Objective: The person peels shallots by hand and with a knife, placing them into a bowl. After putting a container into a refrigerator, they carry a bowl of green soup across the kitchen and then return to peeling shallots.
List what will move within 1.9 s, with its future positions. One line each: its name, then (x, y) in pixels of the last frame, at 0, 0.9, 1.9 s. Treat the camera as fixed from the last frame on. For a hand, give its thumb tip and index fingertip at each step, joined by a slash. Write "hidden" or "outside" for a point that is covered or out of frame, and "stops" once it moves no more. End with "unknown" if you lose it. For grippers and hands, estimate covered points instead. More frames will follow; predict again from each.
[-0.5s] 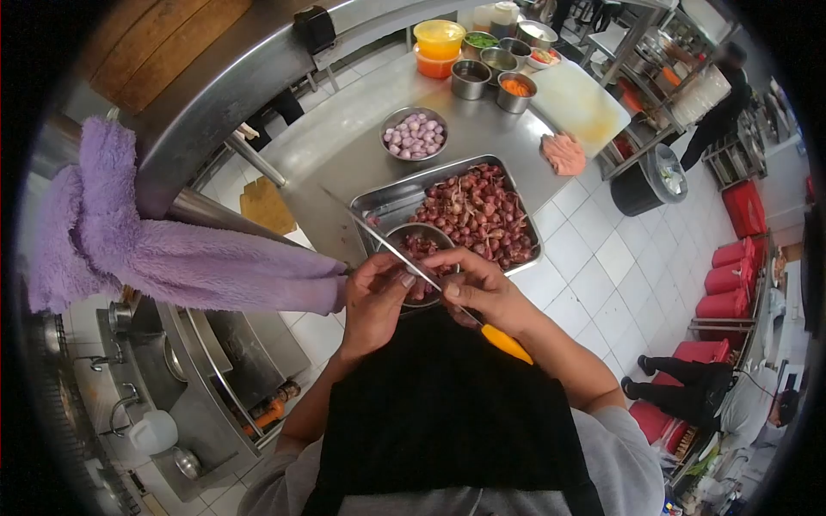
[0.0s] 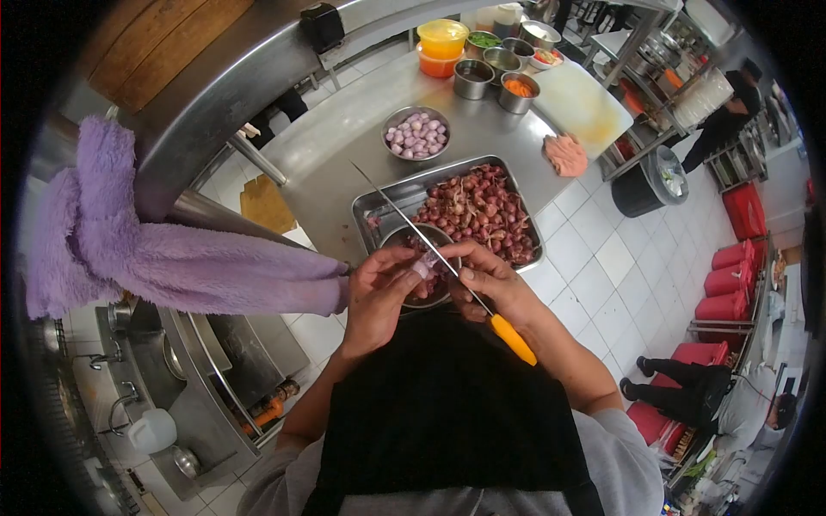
yellow-handled knife: (461, 280) (458, 287) (461, 297)
small purple shallot: (423, 267) (410, 260) (391, 277)
left hand: (412, 274)/(412, 252) (405, 267)/(403, 255) (391, 275)/(394, 268)

